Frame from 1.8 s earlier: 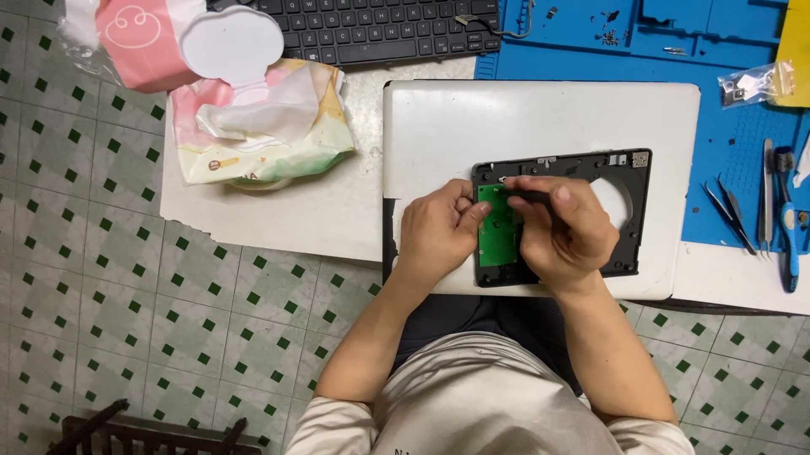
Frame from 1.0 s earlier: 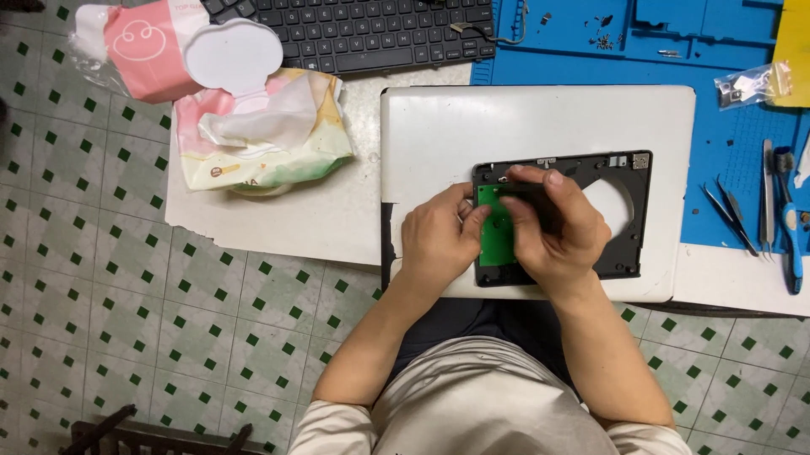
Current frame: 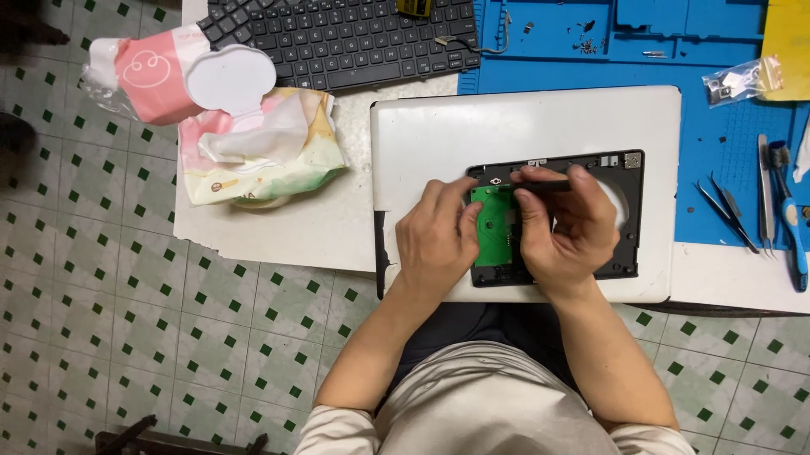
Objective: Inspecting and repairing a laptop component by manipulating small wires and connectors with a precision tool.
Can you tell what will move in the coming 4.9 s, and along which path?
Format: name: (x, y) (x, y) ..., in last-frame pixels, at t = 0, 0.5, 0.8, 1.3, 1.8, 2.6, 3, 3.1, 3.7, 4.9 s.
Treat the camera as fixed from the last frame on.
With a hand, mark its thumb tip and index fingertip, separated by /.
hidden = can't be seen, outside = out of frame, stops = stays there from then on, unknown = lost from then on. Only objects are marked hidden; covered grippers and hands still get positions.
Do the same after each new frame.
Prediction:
black precision screwdriver: (539, 187) (671, 232) (693, 278) outside (786, 272) (798, 266) (799, 262) (799, 263) outside (559, 242)
black plastic drive frame with green circuit board: (554, 219) (556, 218) (554, 219) (571, 223) (571, 223) (571, 223) (571, 223) (571, 223) (571, 223) (558, 214)
left hand: (477, 202)/(474, 183) (476, 193)/(482, 204) (489, 186)/(489, 194) (675, 143)/(666, 141) (677, 115)/(699, 113) (675, 111)/(695, 104) (671, 129)/(685, 118) (672, 129)/(686, 119) (558, 109)/(562, 108) (480, 234)/(466, 209)
right hand: (521, 191)/(574, 167) (651, 228)/(747, 242) (679, 270)/(771, 296) (795, 270)/outside (768, 266)/outside (779, 261)/outside (782, 259)/outside (780, 258)/outside (792, 254)/outside (543, 243)/(604, 244)

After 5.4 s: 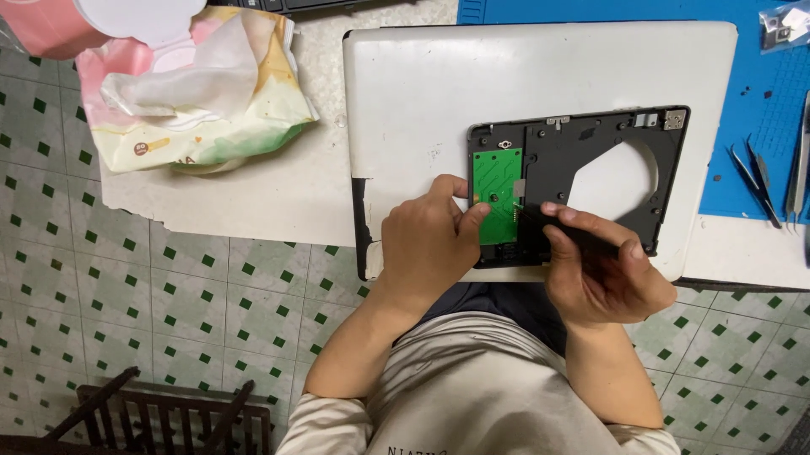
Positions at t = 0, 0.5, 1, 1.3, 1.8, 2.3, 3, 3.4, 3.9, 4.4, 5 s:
black precision screwdriver: (576, 234) (578, 235) (569, 231) (567, 232) (565, 232) (567, 231) (551, 225) (548, 221) (548, 226) (552, 224) (571, 235)
right hand: (555, 229)/(636, 252) (559, 231)/(640, 259) (543, 230)/(633, 250) (543, 229)/(627, 255) (545, 229)/(629, 253) (543, 226)/(628, 254) (530, 214)/(602, 240) (530, 218)/(598, 240) (538, 219)/(596, 244) (538, 223)/(602, 241) (553, 229)/(643, 252)

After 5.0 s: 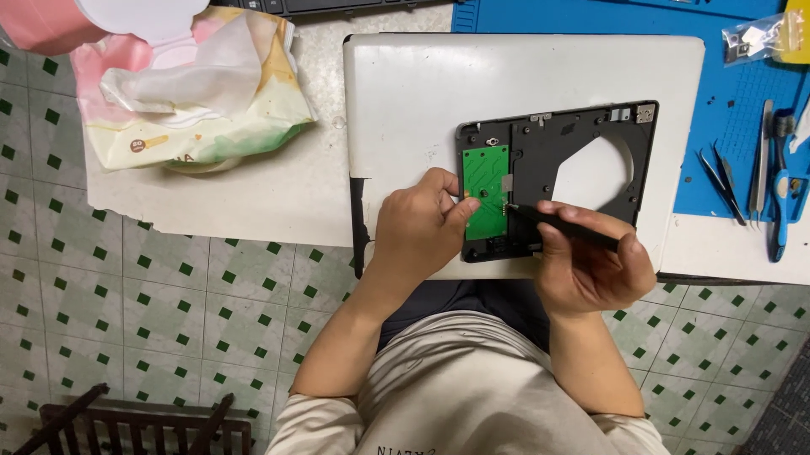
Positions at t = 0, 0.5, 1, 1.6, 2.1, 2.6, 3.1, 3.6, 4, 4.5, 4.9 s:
black precision screwdriver: (567, 227) (556, 220) (545, 222) (543, 218) (543, 217) (541, 217) (547, 219) (545, 222) (544, 220) (551, 218) (551, 216)
right hand: (548, 224)/(635, 240) (536, 215)/(612, 230) (532, 220)/(583, 234) (524, 212)/(581, 226) (522, 216)/(586, 224) (521, 219)/(580, 230) (524, 216)/(589, 229) (535, 219)/(585, 227) (525, 219)/(578, 223) (539, 216)/(596, 228) (535, 212)/(593, 220)

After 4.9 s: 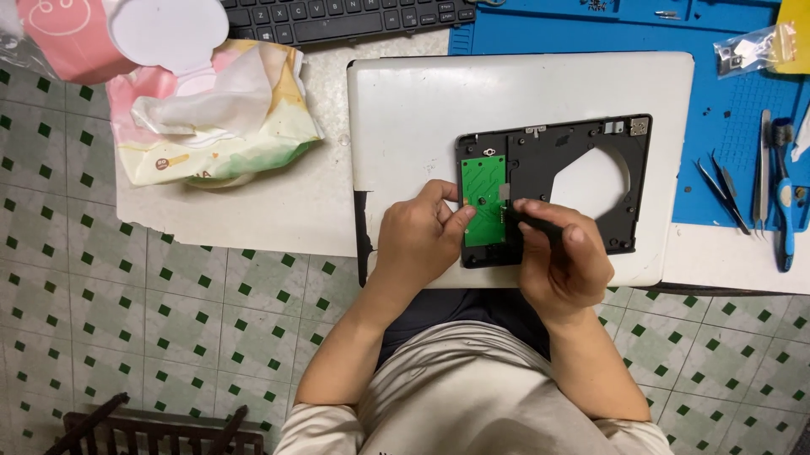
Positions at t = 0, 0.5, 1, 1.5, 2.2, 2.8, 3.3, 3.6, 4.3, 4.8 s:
black precision screwdriver: (538, 224) (545, 222) (551, 216) (554, 222) (567, 223) (800, 299) (806, 261) outside (789, 297) (575, 255)
left hand: (465, 209)/(457, 202) (474, 216)/(462, 193) (479, 210)/(482, 179) (504, 210)/(508, 202) (512, 209)/(511, 204) (668, 171)/(661, 172) (713, 87)/(705, 90) (725, 81)/(722, 67) (462, 179)/(457, 159) (483, 227)/(459, 209)
right hand: (525, 220)/(575, 227) (532, 222)/(587, 224) (532, 221)/(588, 210) (540, 225)/(593, 221) (546, 227)/(624, 222) (781, 281)/outside (791, 250)/outside (793, 251)/outside (770, 283)/outside (546, 247)/(632, 279)

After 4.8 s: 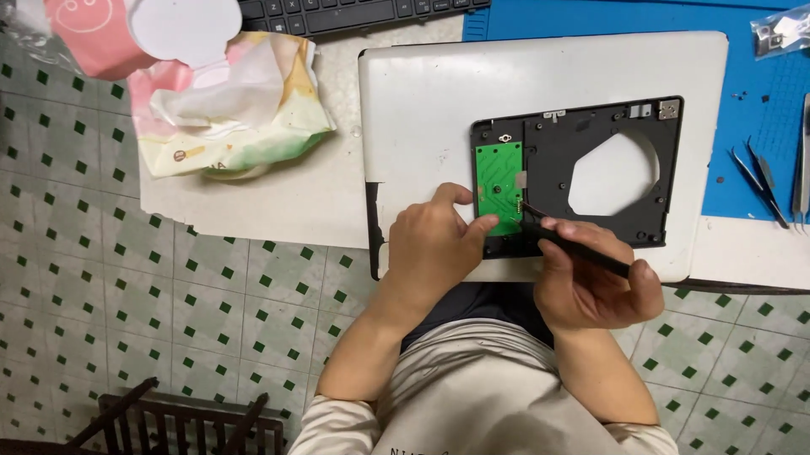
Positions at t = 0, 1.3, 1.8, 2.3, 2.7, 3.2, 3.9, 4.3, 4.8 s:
black precision screwdriver: (582, 249) (541, 228) (540, 222) (543, 214) (548, 211) (550, 214) (518, 216) (518, 211) (521, 210)
left hand: (490, 221)/(467, 202) (491, 217)/(489, 198) (491, 216)/(488, 198) (490, 215)/(487, 197) (488, 218)/(491, 197) (489, 217)/(490, 197) (490, 215)/(486, 199) stops
right hand: (554, 241)/(640, 274) (521, 225)/(599, 249) (521, 219)/(598, 238) (524, 210)/(607, 216) (532, 209)/(610, 219) (533, 210)/(610, 225) (505, 217)/(563, 223) (507, 212)/(554, 214) (508, 206)/(560, 211)

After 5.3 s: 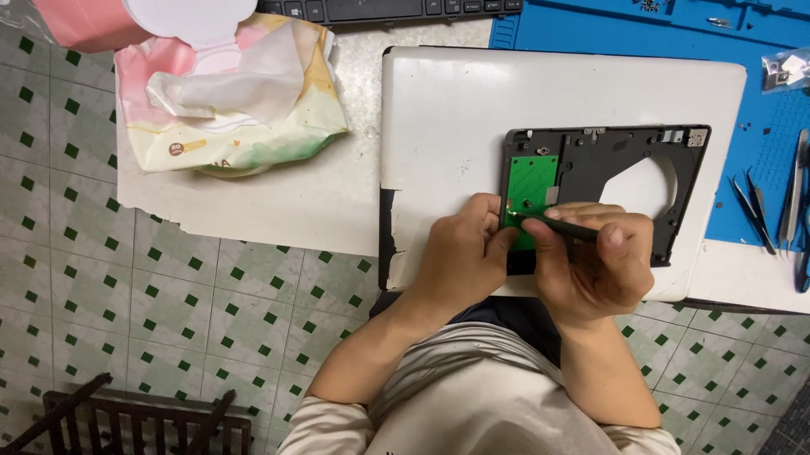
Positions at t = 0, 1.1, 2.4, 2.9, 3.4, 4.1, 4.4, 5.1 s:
black precision screwdriver: (561, 227) (561, 239) (567, 232) (568, 227) (589, 225) outside outside outside
black plastic drive frame with green circuit board: (602, 200) (600, 202) (598, 198) (594, 195) (597, 191) (574, 187) stops
left hand: (512, 230)/(509, 218) (509, 233)/(509, 220) (510, 230)/(510, 217) (512, 229)/(503, 201) (521, 228)/(506, 192) (763, 166)/(747, 167) (749, 86)/(744, 91) (745, 99)/(738, 101)
right hand: (537, 219)/(614, 231) (532, 235)/(616, 246) (542, 229)/(624, 239) (540, 226)/(628, 226) (559, 221)/(653, 221) outside outside outside

